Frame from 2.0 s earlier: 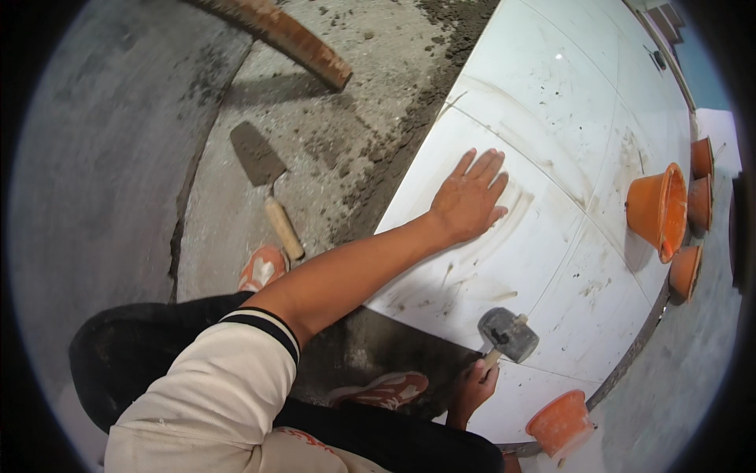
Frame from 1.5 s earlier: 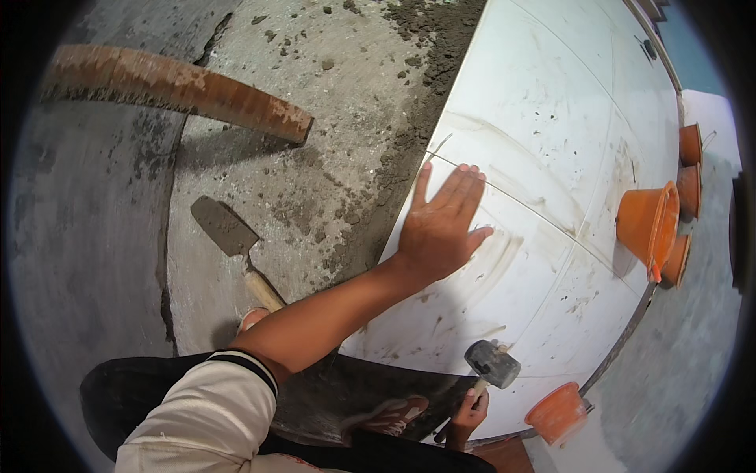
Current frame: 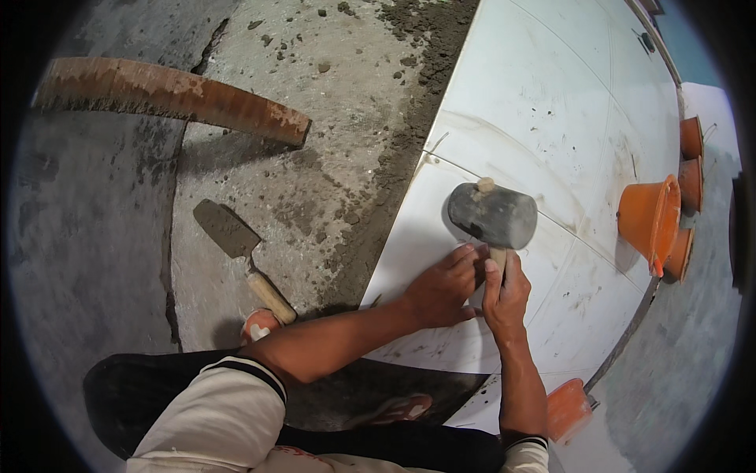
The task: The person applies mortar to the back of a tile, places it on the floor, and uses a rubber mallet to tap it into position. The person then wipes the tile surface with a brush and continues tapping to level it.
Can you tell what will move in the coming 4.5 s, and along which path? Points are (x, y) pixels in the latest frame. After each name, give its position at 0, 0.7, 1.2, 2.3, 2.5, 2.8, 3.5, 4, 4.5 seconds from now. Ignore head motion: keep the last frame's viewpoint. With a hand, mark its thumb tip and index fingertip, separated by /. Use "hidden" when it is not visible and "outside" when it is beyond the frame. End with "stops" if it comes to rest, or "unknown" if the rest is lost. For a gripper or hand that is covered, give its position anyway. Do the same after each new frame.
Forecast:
rubber mallet with wooden handle: (494, 223) (527, 240) (537, 334) (493, 238) (529, 256) (520, 251) (495, 227) (534, 238) (502, 239)
left hand: (478, 308)/(486, 268) (481, 312)/(494, 265) (454, 192)/(443, 143) (423, 176)/(414, 136) (417, 182)/(405, 143) (423, 175)/(419, 133) unknown
right hand: (491, 265)/(496, 253) (514, 280)/(515, 270) (516, 359)/(512, 347) (491, 285)/(500, 264) (502, 295)/(512, 270) (501, 295)/(510, 273) (490, 273)/(497, 255) (498, 282)/(511, 262) (491, 290)/(497, 274)

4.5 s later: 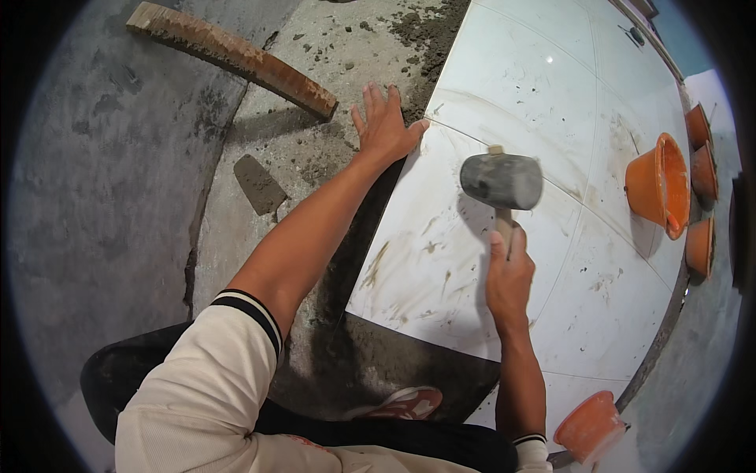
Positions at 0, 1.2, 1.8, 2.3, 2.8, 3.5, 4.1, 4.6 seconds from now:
rubber mallet with wooden handle: (502, 189) (565, 375) (591, 423) (558, 424) (537, 400) (555, 414) (554, 419) (493, 353)
left hand: (431, 126)/(390, 86) (357, 196)/(354, 158) (364, 255)/(377, 212) (450, 321)/(478, 290) (444, 340)/(471, 307) (573, 219)/(580, 187) (482, 380)/(509, 359) (452, 315)/(462, 287)
right hand: (497, 239)/(504, 230) (546, 389)/(536, 384) (565, 425)/(567, 408) (531, 426)/(531, 412) (510, 409)/(506, 399) (526, 418)/(524, 407) (526, 421)/(526, 408) (466, 380)/(472, 368)

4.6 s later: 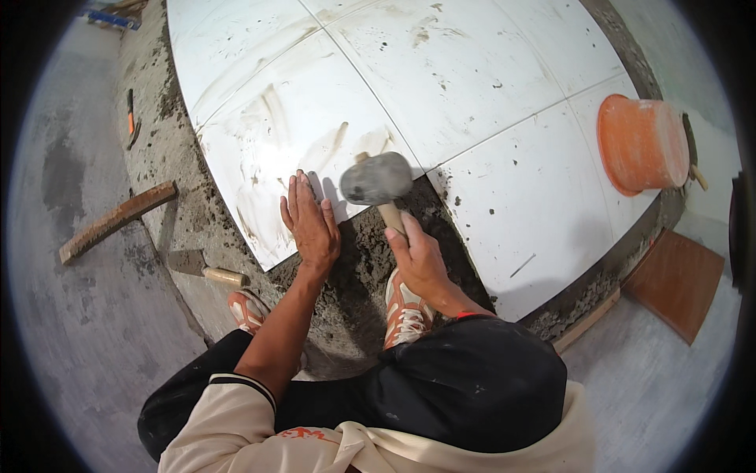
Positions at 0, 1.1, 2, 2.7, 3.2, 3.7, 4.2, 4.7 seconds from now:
rubber mallet with wooden handle: (379, 186) (358, 181) (512, 146) (505, 154) stops
left hand: (324, 199)/(301, 176) (317, 196)/(301, 173) (260, 260)/(263, 231) (180, 279)/(172, 275) (183, 346)/(173, 337) (236, 448)/(262, 462) outside outside/(157, 447)
right hand: (392, 231)/(397, 217) (374, 226)/(381, 204) (520, 181)/(534, 174) (498, 250)/(504, 244) (432, 441)/(456, 421) outside/(438, 451) outside outside/(508, 468)

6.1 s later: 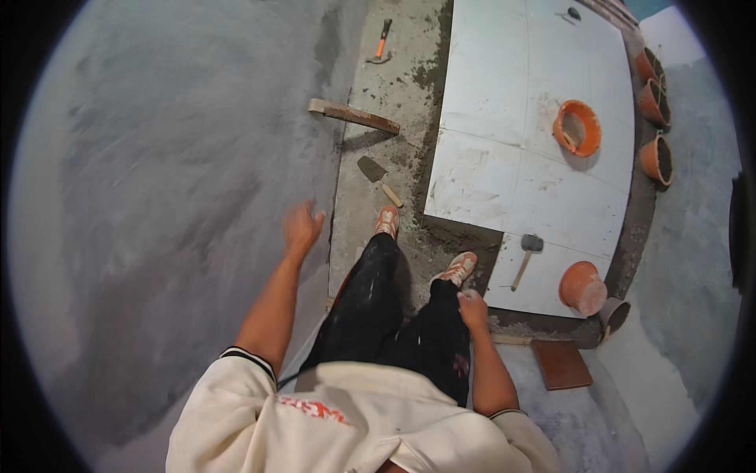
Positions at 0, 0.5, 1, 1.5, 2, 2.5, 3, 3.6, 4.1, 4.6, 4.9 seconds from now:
steel trowel with wooden handle: (377, 176) (374, 176) (387, 218) (459, 294) (442, 298) (454, 284) (432, 294) (457, 278) (429, 288) (455, 277) (454, 281)
mortar-stained wooden plank: (354, 116) (319, 107) (349, 150) (432, 265) (432, 269) (423, 268) (426, 266) (422, 263) (426, 264) (419, 264) (419, 264)
left hand: (322, 216)/(311, 204) (295, 105)/(308, 90) (324, 158)/(323, 139) (417, 275)/(421, 257) (426, 286)/(429, 268) (418, 281)/(416, 264) (415, 281)/(413, 263) (420, 275)/(408, 278) (419, 277)/(412, 284) (417, 277)/(407, 275) (422, 275)/(410, 268)
right hand: (458, 294)/(462, 294) (387, 196)/(391, 190) (386, 242)/(399, 239) (454, 315)/(463, 312) (443, 322)/(452, 314) (450, 297)/(454, 295) (434, 319)/(443, 311) (453, 297)/(456, 293) (432, 311)/(441, 302) (445, 290)/(450, 290) (437, 297)/(434, 298)

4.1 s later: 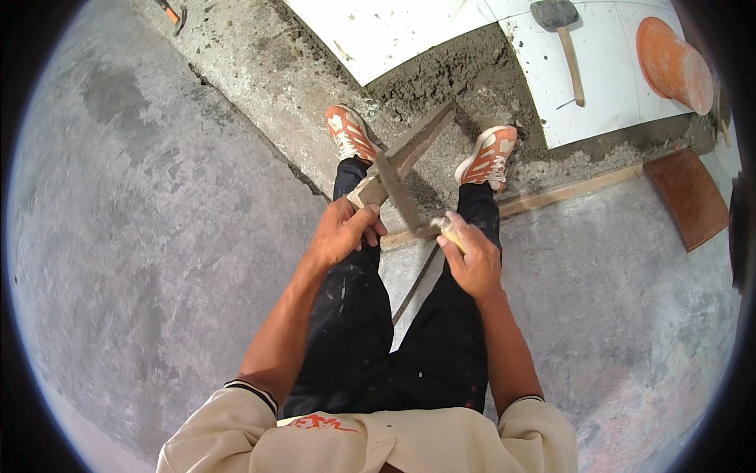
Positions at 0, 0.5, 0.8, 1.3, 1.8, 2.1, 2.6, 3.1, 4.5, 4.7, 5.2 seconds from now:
steel trowel with wooden handle: (408, 210) (474, 136) (469, 148) (444, 170) (463, 133) (477, 157) (449, 155) (463, 135) (468, 155) (440, 134) (469, 143)
mortar-stained wooden plank: (406, 153) (400, 158) (400, 158) (403, 143) (399, 142) (397, 139) (400, 138) (401, 140) (408, 151) stops
left hand: (374, 207)/(378, 219) (371, 208)/(369, 204) (378, 199)/(365, 191) (378, 164)/(369, 160) (375, 161)/(365, 151) (367, 155)/(359, 152) (368, 156)/(360, 148) (365, 161)/(357, 152) (387, 172)/(380, 166) (391, 172)/(385, 168) (381, 171)/(373, 162)
right hand: (443, 239)/(452, 213) (474, 162)/(484, 155) (459, 187)/(460, 189) (435, 217)/(448, 205) (452, 170)/(464, 163) (469, 196)/(480, 190) (468, 197)/(478, 171) (472, 165)/(484, 155) (459, 196)/(471, 181) (435, 184)/(451, 166) (480, 183)/(468, 187)

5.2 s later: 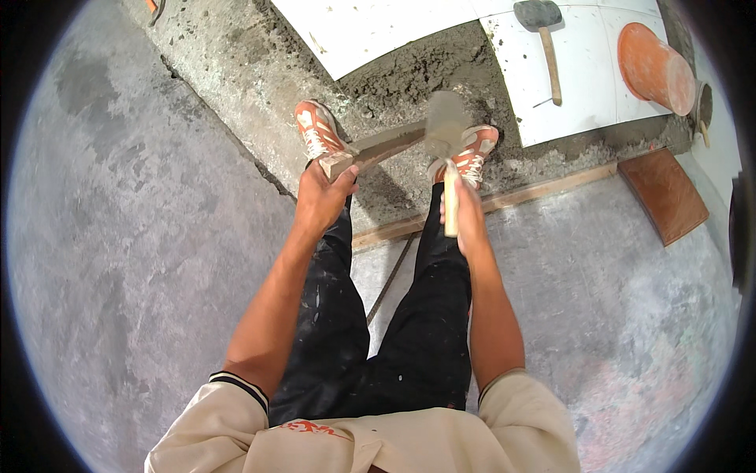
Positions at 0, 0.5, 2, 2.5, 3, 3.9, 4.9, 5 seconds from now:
steel trowel with wooden handle: (445, 140) (428, 192) (427, 143) (453, 141) (406, 152) (470, 141) (420, 172) (422, 177)
mortar-stained wooden plank: (380, 145) (383, 147) (388, 170) (389, 165) (389, 176) (380, 163) (376, 155) (375, 156)
left hand: (354, 166)/(345, 157) (351, 168)/(341, 160) (343, 205)/(363, 179) (347, 202)/(357, 172) (356, 207)/(365, 182) (351, 199)/(344, 179) (349, 181)/(341, 174) (348, 181)/(340, 174)
right hand: (455, 180)/(443, 184) (443, 222)/(443, 234) (455, 162)/(461, 159) (456, 191)/(472, 176) (429, 200)/(435, 189) (448, 188)/(455, 180) (407, 219)/(424, 201) (406, 230)/(424, 212)

